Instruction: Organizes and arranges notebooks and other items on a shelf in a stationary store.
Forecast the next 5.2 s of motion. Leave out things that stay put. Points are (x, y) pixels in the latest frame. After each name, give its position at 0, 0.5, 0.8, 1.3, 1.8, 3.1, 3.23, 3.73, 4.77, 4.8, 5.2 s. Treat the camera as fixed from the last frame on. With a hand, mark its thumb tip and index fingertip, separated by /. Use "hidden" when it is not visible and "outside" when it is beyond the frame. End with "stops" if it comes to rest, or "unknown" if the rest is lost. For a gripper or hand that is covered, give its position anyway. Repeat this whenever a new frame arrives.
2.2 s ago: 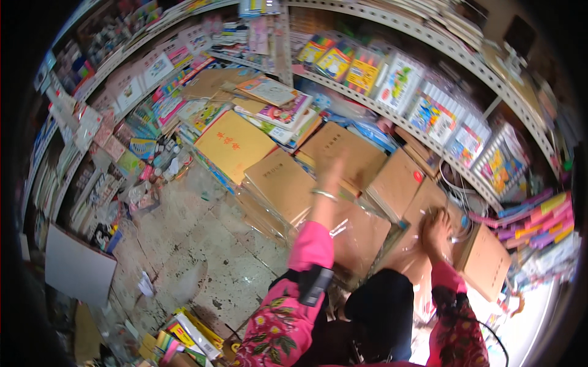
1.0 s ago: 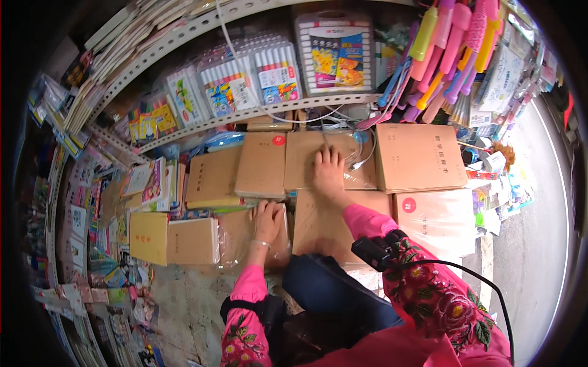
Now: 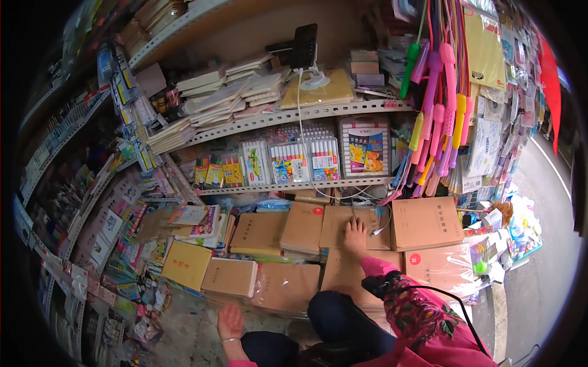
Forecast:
white charging cable: (331, 196) (331, 196) (331, 196) (331, 196) (331, 196) (349, 201) (344, 196) (319, 159) (278, 209) stops
left hand: (218, 306)/(226, 301) (239, 305)/(243, 300) (241, 304)/(246, 300) (244, 327)/(257, 330) (241, 327)/(248, 327) (240, 329)/(248, 330) (241, 331)/(248, 330) (244, 333)/(250, 332) (250, 329)/(254, 330) stops
right hand: (344, 232)/(350, 222) (349, 264)/(349, 249) (349, 264)/(349, 249) (348, 264)/(348, 249) (347, 264)/(347, 248) (357, 242)/(356, 227) (363, 225)/(363, 213) (379, 189)/(379, 181) (330, 206)/(328, 200) (329, 202)/(326, 196) (323, 203)/(322, 199)

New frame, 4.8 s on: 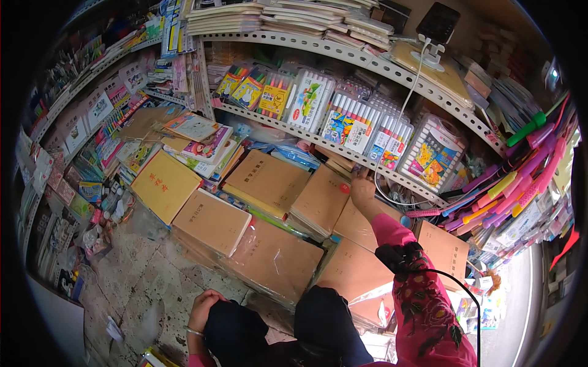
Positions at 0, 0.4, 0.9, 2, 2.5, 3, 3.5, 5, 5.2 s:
brown notebook stack with red sticker: (322, 199) (322, 199) (322, 199) (322, 199) (322, 199) (322, 199) (320, 205) (298, 195) (298, 195)
small brown notebook bundle: (339, 163) (340, 163) (374, 181) (391, 186) stops
left hand: (217, 297)/(222, 300) (218, 296)/(224, 300) (219, 296)/(224, 299) (224, 294)/(229, 299) (229, 292)/(234, 298) (231, 292)/(235, 299) (232, 200)/(244, 202) (232, 193)/(243, 185) (230, 192)/(241, 185)
right hand: (357, 184)/(357, 176) (350, 182)/(350, 176) (392, 200)/(390, 191) (366, 236)/(367, 226) (368, 235)/(368, 226) (369, 235)/(368, 226) (311, 186)/(309, 175) (268, 245)/(266, 228) (264, 240)/(265, 233)

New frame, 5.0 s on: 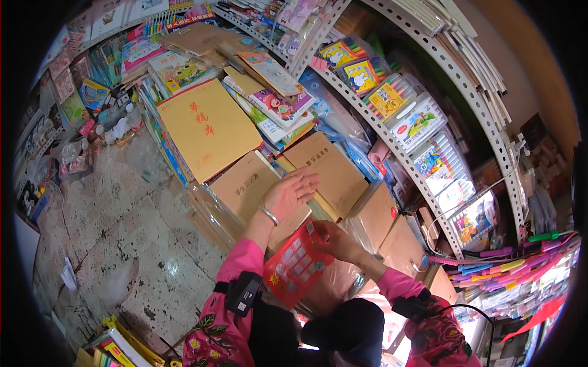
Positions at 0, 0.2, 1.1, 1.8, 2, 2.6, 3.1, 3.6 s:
red plastic-wrapped coloring pack: (296, 264) (301, 263) (264, 81) stops
pale pink paper roll: (379, 151) (379, 151) (379, 151) (377, 154) (351, 157) (319, 170) stops
right hand: (312, 245)/(312, 224) (321, 243)/(317, 233) (303, 134)/(306, 112) (371, 159)/(378, 147) (352, 188)/(356, 171) (335, 202)/(337, 181) (334, 201)/(344, 175) (332, 202)/(343, 176)

